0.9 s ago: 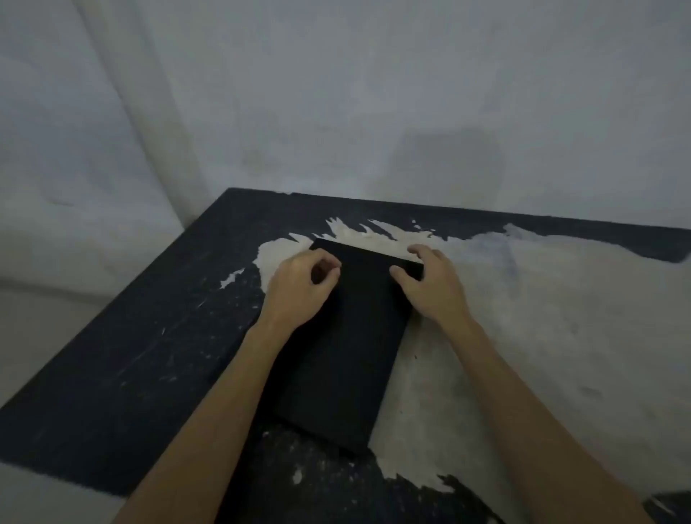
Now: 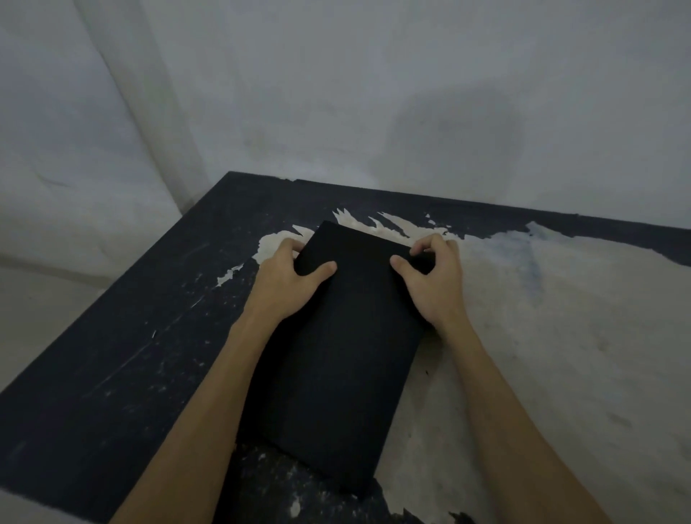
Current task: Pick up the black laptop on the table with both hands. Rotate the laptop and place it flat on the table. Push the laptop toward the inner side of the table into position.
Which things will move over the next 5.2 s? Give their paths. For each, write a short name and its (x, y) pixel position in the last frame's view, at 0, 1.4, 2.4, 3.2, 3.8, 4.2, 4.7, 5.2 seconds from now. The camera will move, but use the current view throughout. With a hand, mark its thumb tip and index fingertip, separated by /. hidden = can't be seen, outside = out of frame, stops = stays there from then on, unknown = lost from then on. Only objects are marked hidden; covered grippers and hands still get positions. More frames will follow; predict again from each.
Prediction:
black ThinkPad laptop: (339, 341) (461, 317) (445, 289) (479, 266) (470, 274) (468, 277) (471, 275) (477, 276)
left hand: (334, 261)/(310, 251) (386, 215)/(387, 221) (374, 183)/(382, 209) (401, 207)/(405, 215) (406, 224)/(399, 228) (403, 230)/(394, 227) (422, 277)/(414, 247) (443, 325)/(427, 268)
right hand: (393, 259)/(410, 254) (486, 217)/(478, 259) (506, 215)/(511, 231) (550, 250)/(594, 227) (535, 259)/(547, 254) (535, 265)/(548, 263) (506, 283)/(529, 262) (511, 339)/(533, 272)

